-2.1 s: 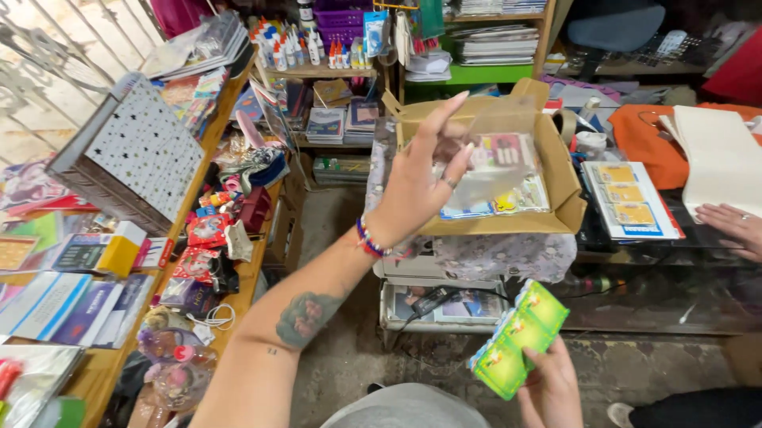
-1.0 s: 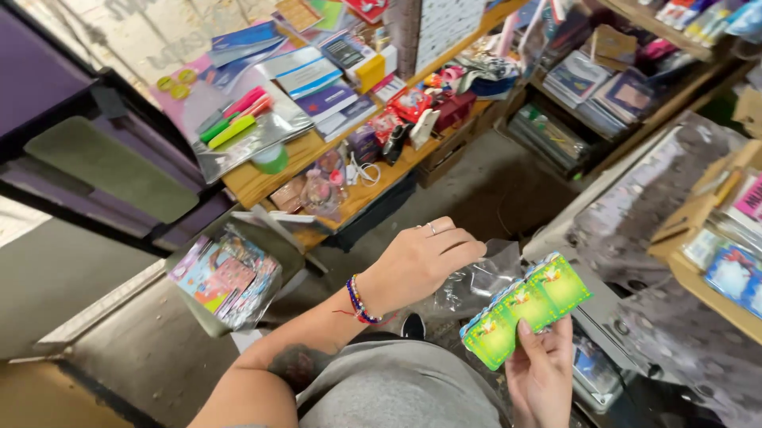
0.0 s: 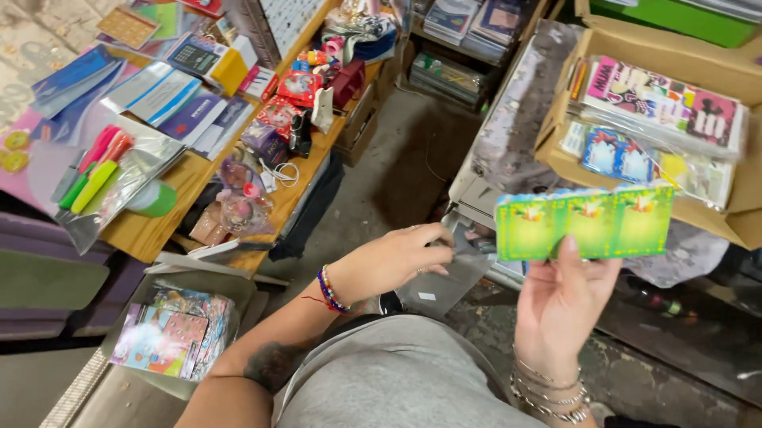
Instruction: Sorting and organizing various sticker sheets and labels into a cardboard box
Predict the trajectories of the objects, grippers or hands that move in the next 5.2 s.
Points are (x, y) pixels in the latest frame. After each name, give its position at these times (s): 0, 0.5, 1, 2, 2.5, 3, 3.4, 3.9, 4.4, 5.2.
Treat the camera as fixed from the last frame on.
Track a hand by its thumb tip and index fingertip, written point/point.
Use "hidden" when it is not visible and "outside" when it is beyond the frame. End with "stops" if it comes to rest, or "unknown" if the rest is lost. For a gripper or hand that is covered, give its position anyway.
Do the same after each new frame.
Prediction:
green label sticker sheets: (585, 224) (539, 234) (562, 257) (490, 315) (471, 321) (493, 292) (482, 284) (475, 274) (468, 265) (440, 275)
long clear plastic sleeve: (450, 271) (447, 276) (470, 288) (460, 310) (443, 313) (460, 290) (457, 288) (456, 276) (456, 265) (431, 277)
left hand: (441, 266)/(442, 263) (464, 257)/(469, 256) (504, 276)/(499, 269) (477, 307)/(473, 296) (460, 306)/(466, 309) (476, 294)/(476, 293) (482, 293)/(484, 287) (483, 289)/(480, 284) (471, 288)/(471, 294) (465, 301)/(439, 285)
right hand: (570, 240)/(605, 224) (525, 247)/(558, 224) (544, 271)/(572, 245) (523, 317)/(514, 292) (491, 331)/(492, 311) (518, 295)/(522, 284) (501, 287)/(494, 272) (481, 276)/(477, 284) (469, 274)/(459, 272) (453, 268)/(449, 269)

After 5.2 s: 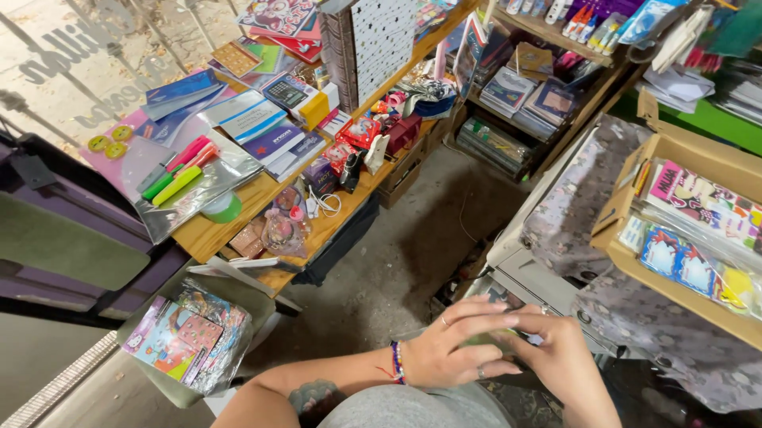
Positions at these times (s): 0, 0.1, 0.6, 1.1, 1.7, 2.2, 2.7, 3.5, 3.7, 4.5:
green label sticker sheets: (488, 339) (489, 330) (480, 326) (495, 319) (541, 337) (526, 335) (575, 335) (561, 344) (556, 361) (583, 373)
long clear plastic sleeve: (479, 339) (480, 330) (456, 335) (470, 326) (524, 338) (513, 338) (555, 334) (556, 343) (577, 347) (620, 359)
left hand: (517, 373)/(493, 350) (500, 353)/(499, 301) (463, 328)/(496, 361) (477, 310)/(517, 356) (518, 311)/(557, 378) (506, 305)/(546, 377) (561, 311)/(600, 383) (561, 297)/(625, 366) (564, 319)/(636, 375) (552, 383)/(561, 367)
right hand: (498, 335)/(494, 334) (505, 337)/(496, 330) (511, 315)/(523, 297) (539, 332)/(556, 306) (628, 359)/(633, 332) (624, 364)/(631, 360) (656, 338)/(668, 354) (646, 329)/(660, 343) (668, 340)/(678, 353) (724, 360)/(727, 377)

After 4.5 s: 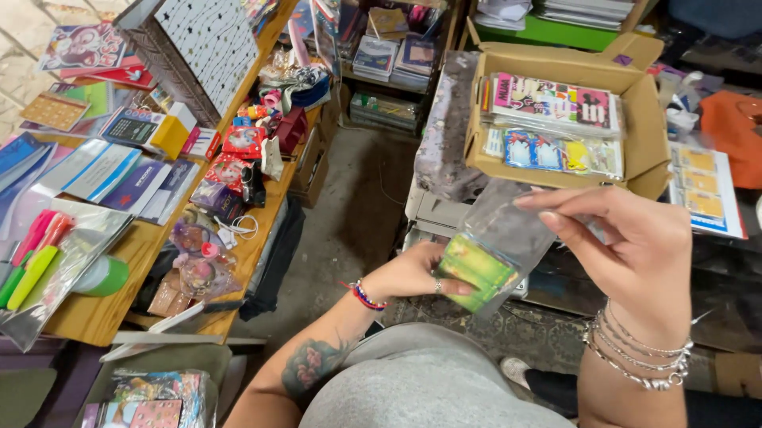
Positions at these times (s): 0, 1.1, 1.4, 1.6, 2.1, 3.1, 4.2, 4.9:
green label sticker sheets: (479, 271) (494, 330) (478, 338) (475, 348) (460, 288) (695, 229) (700, 177) (700, 177)
long clear plastic sleeve: (500, 246) (513, 294) (483, 327) (477, 343) (463, 286) (698, 229) (702, 177) (702, 177)
pack of blue and yellow labels: (547, 153) (547, 153) (547, 153) (547, 153) (547, 153) (547, 153) (547, 150) (564, 156)
left hand: (469, 292)/(475, 276) (486, 330)/(496, 289) (459, 333)/(468, 334) (458, 340)/(459, 338) (453, 256)/(441, 254) (714, 231)/(703, 198) (529, 170)/(525, 140) (549, 177)/(525, 145)
right hand: (546, 209)/(553, 222) (524, 352)/(544, 321) (506, 350)/(514, 342) (509, 357)/(512, 360) (476, 324)/(473, 303) (710, 274)/(717, 267) (665, 220)/(669, 219) (613, 247)/(610, 246)

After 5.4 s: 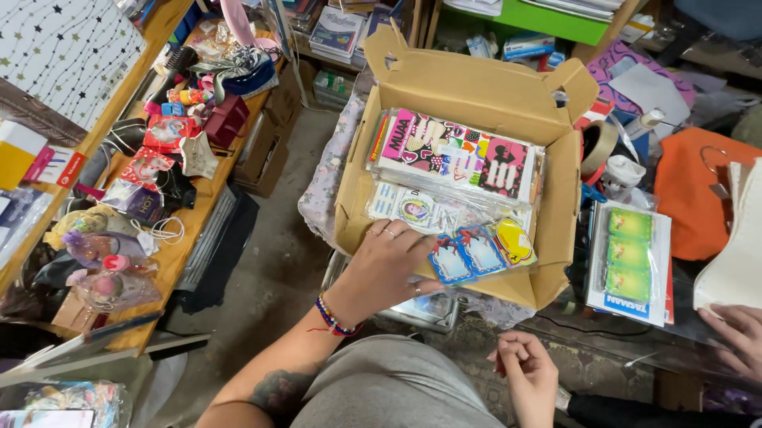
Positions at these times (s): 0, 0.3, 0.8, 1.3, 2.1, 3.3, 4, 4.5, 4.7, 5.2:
pack of blue and yellow labels: (479, 251) (477, 252) (419, 236) (381, 335) (463, 378) (501, 356) (506, 349) (500, 351) (493, 358) (511, 373)
blue and white flag sticker sheet: (383, 200) (383, 200) (383, 200) (383, 200) hidden hidden (467, 212) (466, 212) (427, 211) (447, 153)
bagged white cartoon sticker sheets: (446, 218) (446, 218) (446, 218) (446, 218) (446, 218) (463, 227) (465, 206) (470, 211) (485, 237) (485, 237)
left hand: (441, 289)/(436, 244) (438, 282)/(441, 260) (370, 222)/(372, 209) (314, 340)/(348, 355) (380, 208)/(387, 181) (377, 210)/(385, 193) (404, 184)/(417, 185) (394, 190)/(412, 189) (396, 209)/(409, 197) (406, 183)/(375, 144)
right hand: (505, 340)/(500, 339) (492, 345)/(487, 342) (465, 324)/(452, 327) (463, 340)/(415, 338) (466, 405)/(486, 397) (510, 374)/(529, 364) (537, 355)/(532, 346) (530, 359)/(525, 347) (524, 365)/(520, 353) (540, 391)/(548, 347)

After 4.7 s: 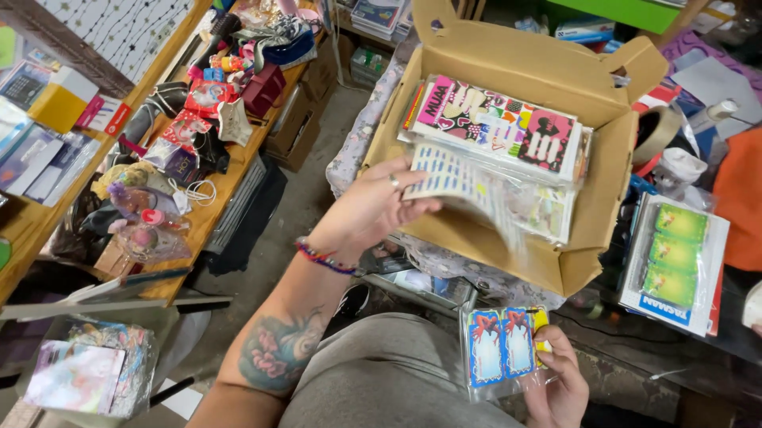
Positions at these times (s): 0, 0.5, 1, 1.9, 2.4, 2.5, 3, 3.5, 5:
pack of blue and yellow labels: (510, 344) (520, 359) (510, 308) (491, 120) stops
blue and white flag sticker sheet: (458, 184) (492, 123) (475, 106) stops
bagged white cartoon sticker sheets: (524, 204) (524, 204) (524, 204) (508, 204) (505, 180) (504, 180) (507, 164) (509, 162) (504, 166)
plain white sheet: (495, 206) (495, 206) (495, 206) (495, 206) (495, 206) (495, 206) (510, 199) (524, 186) (515, 197)
light blue sheet of white dot stickers: hidden hidden hidden hidden hidden hidden hidden (487, 196) (512, 211)
left hand: (426, 177)/(441, 169) (439, 150)/(412, 110) (480, 280)/(472, 273) (476, 219)/(474, 226) (465, 213)/(487, 194) (452, 215)/(487, 192) (454, 211)/(490, 162) (474, 172)/(497, 159) (489, 203)/(517, 177)
right hand: (542, 355)/(539, 343) (556, 382)/(570, 340) (537, 361)/(628, 323) (511, 283)/(507, 261) (531, 250)/(542, 202) (519, 238)/(520, 210) (518, 221)/(506, 195) (513, 206)/(521, 207) (477, 230)/(497, 211)

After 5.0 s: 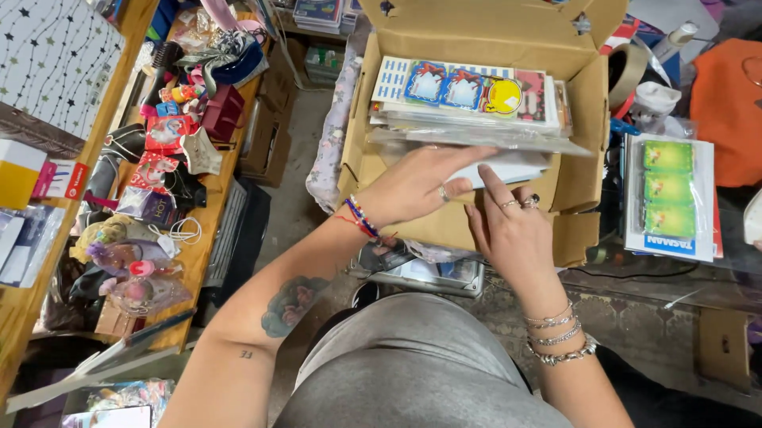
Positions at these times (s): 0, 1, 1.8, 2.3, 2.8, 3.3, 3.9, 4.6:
bagged white cartoon sticker sheets: (482, 140) (480, 158) (480, 158) (480, 158) (480, 158) (480, 158) hidden hidden
plain white sheet: (500, 168) (528, 241) (500, 150) (591, 144) (521, 134) (515, 146) stops
light blue sheet of white dot stickers: (500, 181) (473, 275) (456, 171) (467, 152) (435, 135) (444, 138) (441, 146) (441, 146)
small clear wrapper with barcode: hidden (448, 268) (447, 152) (463, 146) (438, 128) (445, 131) (446, 151) (482, 237)
left hand: (475, 182)/(497, 147) (465, 215)/(476, 214) (439, 156)/(445, 148) (416, 163)/(430, 147) (404, 156)/(407, 126) (437, 150)/(424, 113) (437, 170)/(445, 135) (466, 235)/(466, 237)
right hand: (469, 209)/(485, 185) (539, 286)/(532, 298) (514, 211)/(513, 196) (561, 199)/(591, 170) (498, 183)/(480, 219) (470, 259)/(472, 282) (488, 288)/(484, 303) (486, 295)/(499, 248)

